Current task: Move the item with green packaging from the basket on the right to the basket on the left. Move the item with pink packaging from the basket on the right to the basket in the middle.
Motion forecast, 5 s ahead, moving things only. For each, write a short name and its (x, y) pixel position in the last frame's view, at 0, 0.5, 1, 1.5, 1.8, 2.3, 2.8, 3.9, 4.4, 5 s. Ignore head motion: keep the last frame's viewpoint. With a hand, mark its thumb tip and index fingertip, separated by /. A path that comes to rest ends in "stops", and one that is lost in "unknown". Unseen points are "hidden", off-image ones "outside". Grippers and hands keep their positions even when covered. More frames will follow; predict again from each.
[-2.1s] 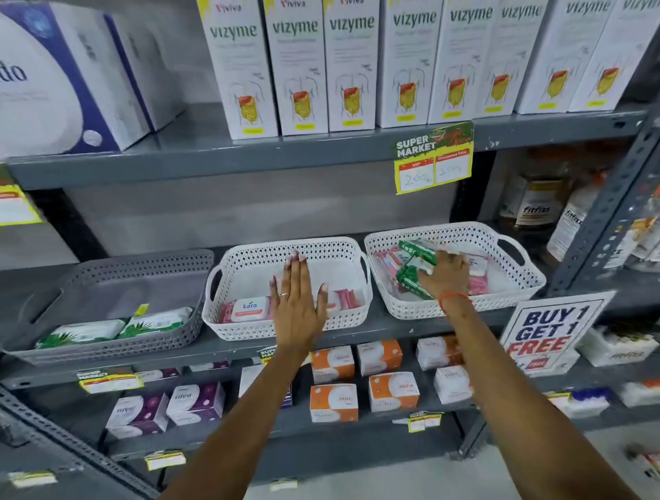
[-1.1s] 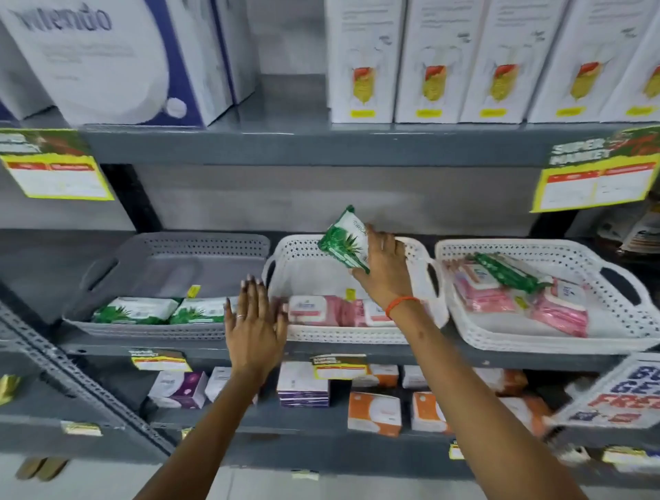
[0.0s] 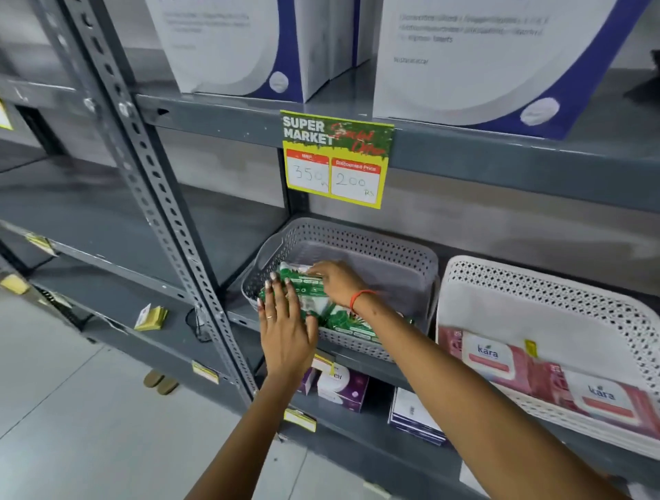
green wipes pack: outside outside outside outside outside (367, 290) (370, 295) stops
pink Kara wipes pack: outside outside outside outside outside outside outside outside (505, 339) (502, 330)
left hand: (312, 311)/(288, 282) (511, 343)/(478, 308) (557, 375)/(521, 347) (571, 373)/(524, 357) (506, 355)/(471, 313) (344, 324)/(311, 298) (436, 336)/(405, 298) (508, 359)/(460, 321) (523, 361)/(490, 314) (626, 405)/(583, 360)
right hand: (330, 274)/(311, 267) (531, 281)/(510, 280) outside outside outside (380, 308)/(370, 281) (480, 293)/(468, 270) outside (542, 326)/(516, 313) outside

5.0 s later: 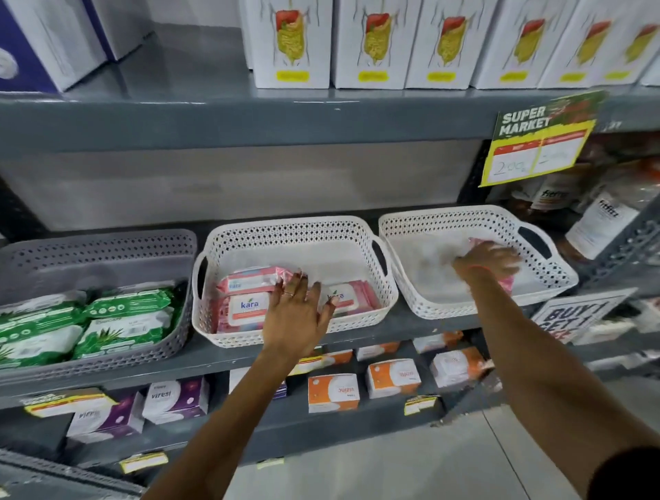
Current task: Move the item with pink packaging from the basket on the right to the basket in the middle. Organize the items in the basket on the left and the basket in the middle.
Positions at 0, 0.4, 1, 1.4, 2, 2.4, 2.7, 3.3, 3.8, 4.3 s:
green wipes pack: (37, 316) (37, 316) (37, 316) (37, 316) (37, 316) (37, 316) (37, 316) (29, 304) (41, 293) (55, 290)
green wipes pack: (130, 302) (130, 302) (130, 302) (130, 302) (147, 297) (129, 285) (139, 281) (145, 279) stops
pink Kara wipes pack: (495, 263) (452, 233) (329, 282) (333, 282) (344, 271) stops
left hand: (332, 299)/(317, 277) (332, 297)/(313, 273) (268, 303)/(240, 277) (268, 303)/(240, 277) (136, 316)/(99, 294) (59, 331)/(43, 314) (62, 331)/(31, 310) (25, 331)/(18, 328) (43, 335)/(22, 328) (204, 311)/(181, 281)
right hand: (453, 262)/(490, 251) (437, 242)/(468, 231) (352, 279)/(326, 262) (349, 257)/(327, 256) (147, 286)/(149, 279) (125, 296)/(138, 263) (139, 295)/(140, 261) (42, 318)/(39, 288) (46, 299)/(54, 266) (234, 268)/(234, 246)

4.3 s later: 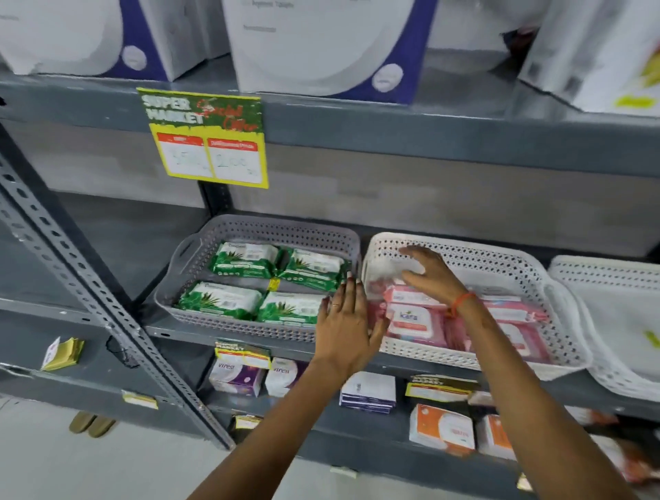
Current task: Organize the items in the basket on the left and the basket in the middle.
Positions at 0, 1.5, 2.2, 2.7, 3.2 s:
pink Kara wipes pack: (410, 295) (416, 282) (407, 280) stops
pink Kara wipes pack: (507, 310) (484, 291) (490, 293) stops
left hand: (388, 312)/(356, 278) (449, 304)/(431, 270) (435, 278)/(419, 247) (272, 267)/(267, 245) (263, 277)/(259, 253)
right hand: (398, 276)/(398, 255) (470, 307)/(486, 268) (456, 281)/(471, 257) (296, 281)/(305, 255) (292, 289)/(300, 263)

